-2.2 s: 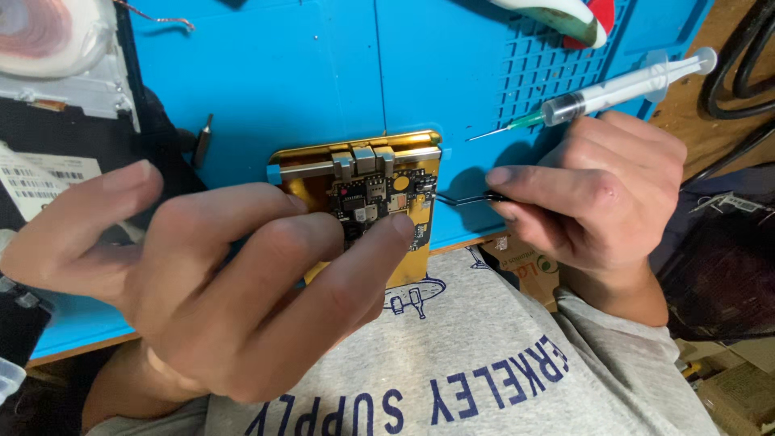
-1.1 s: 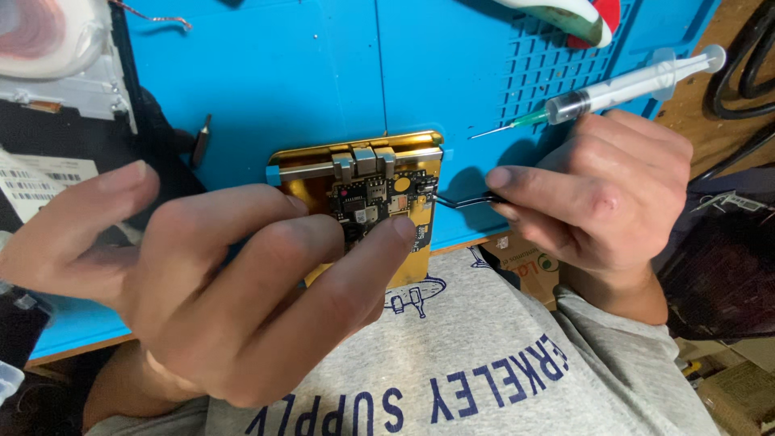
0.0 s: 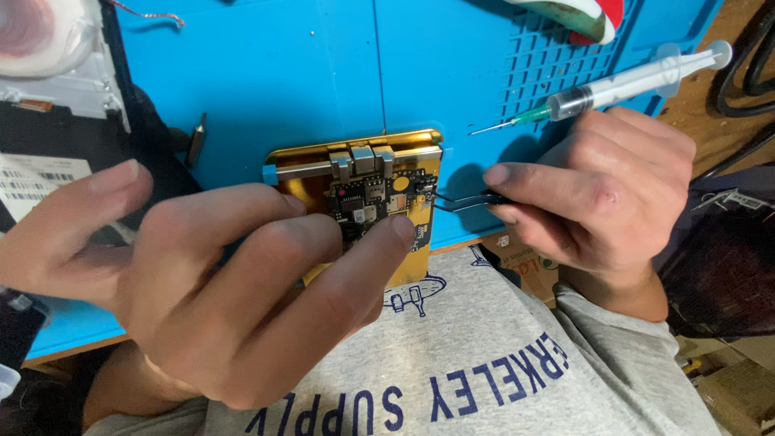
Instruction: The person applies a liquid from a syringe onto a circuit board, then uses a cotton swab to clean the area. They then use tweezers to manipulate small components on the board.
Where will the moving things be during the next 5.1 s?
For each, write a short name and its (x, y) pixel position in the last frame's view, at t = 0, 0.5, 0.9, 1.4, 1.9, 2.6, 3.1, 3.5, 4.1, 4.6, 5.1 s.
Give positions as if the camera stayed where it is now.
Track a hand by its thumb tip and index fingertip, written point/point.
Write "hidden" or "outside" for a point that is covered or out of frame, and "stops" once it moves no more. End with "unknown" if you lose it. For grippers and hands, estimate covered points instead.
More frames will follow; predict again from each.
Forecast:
black curved tweezers: (513, 200) (517, 201) (510, 203) (514, 200) (512, 205) (513, 203) (510, 208) (511, 207) (657, 271) outside (351, 364)
left hand: (402, 266)/(400, 228) (402, 261)/(399, 228) (404, 260)/(402, 227) (396, 253)/(394, 223) (400, 265)/(393, 223) (398, 266)/(392, 224) (395, 267)/(393, 229) (397, 252)/(394, 226) (345, 274)/(390, 258) outside (433, 349)/(415, 304)
right hand: (499, 211)/(491, 170) (504, 211)/(500, 171) (496, 215)/(484, 174) (500, 207)/(498, 170) (495, 219)/(491, 174) (496, 211)/(496, 171) (495, 223)/(489, 179) (495, 218)/(494, 175) (625, 268)/(625, 230) outside (763, 265)/outside

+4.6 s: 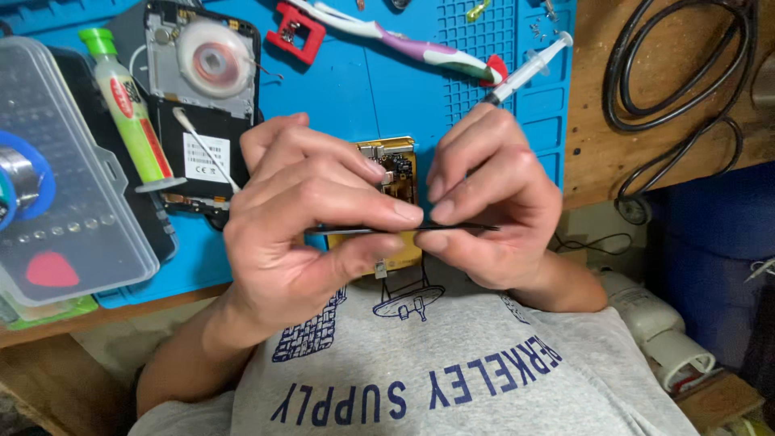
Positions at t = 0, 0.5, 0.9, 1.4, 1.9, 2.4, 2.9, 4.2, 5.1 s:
black curved tweezers: (400, 228) (338, 177) (358, 174) (350, 193) (350, 197) (351, 207) (351, 212) (348, 199) (345, 206)
left hand: (393, 244)/(400, 219) (375, 171)/(372, 164) (372, 157)/(391, 156) (354, 156)/(394, 154) (361, 145)/(384, 159) (362, 153)/(385, 166) (376, 159)/(390, 163) (354, 148)/(382, 160) (359, 164)/(386, 163)
right hand: (423, 233)/(444, 211) (556, 146)/(578, 119) (569, 178)/(599, 149) (554, 168)/(583, 138) (547, 167)/(579, 141) (542, 169)/(578, 145) (545, 169)/(582, 142) (543, 167)/(574, 139) (539, 168)/(563, 133)

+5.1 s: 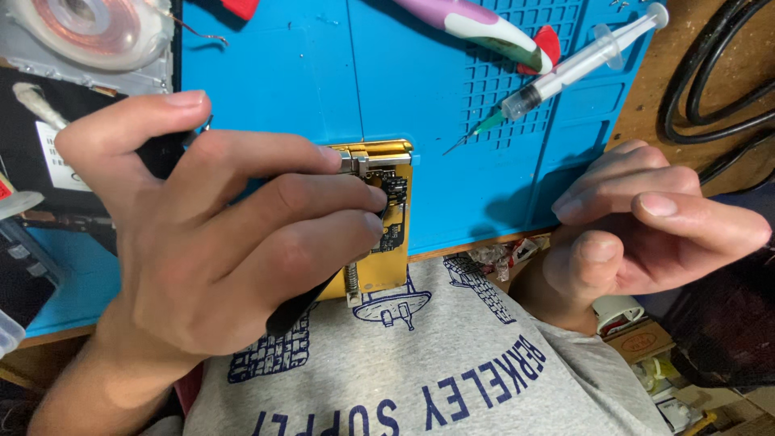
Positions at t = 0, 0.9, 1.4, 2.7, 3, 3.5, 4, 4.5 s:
black curved tweezers: (317, 288) (315, 289) (313, 289) (321, 275) (322, 274) (333, 271) (336, 269) (342, 271)
left hand: (341, 223)/(380, 206) (345, 221)/(383, 204) (342, 209)/(377, 202) (319, 217)/(397, 204) (351, 232)/(381, 201) (357, 215)/(380, 221) (384, 234)/(383, 221) (393, 244)/(389, 233)
right hand: (598, 233)/(654, 199) (605, 238)/(660, 209) (598, 235)/(657, 205) (612, 240)/(668, 215) (615, 248)/(669, 217) (695, 268)/(757, 239) (743, 241)/outside outside

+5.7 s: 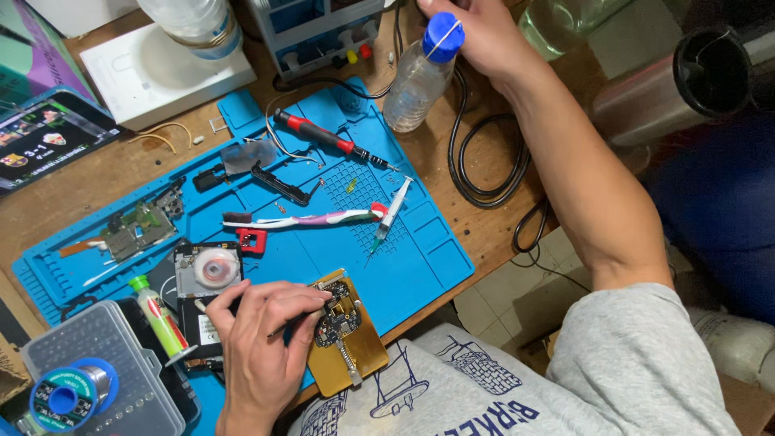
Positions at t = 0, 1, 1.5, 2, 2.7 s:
black corded hot air gun: hidden hidden hidden (568, 155) (556, 168)

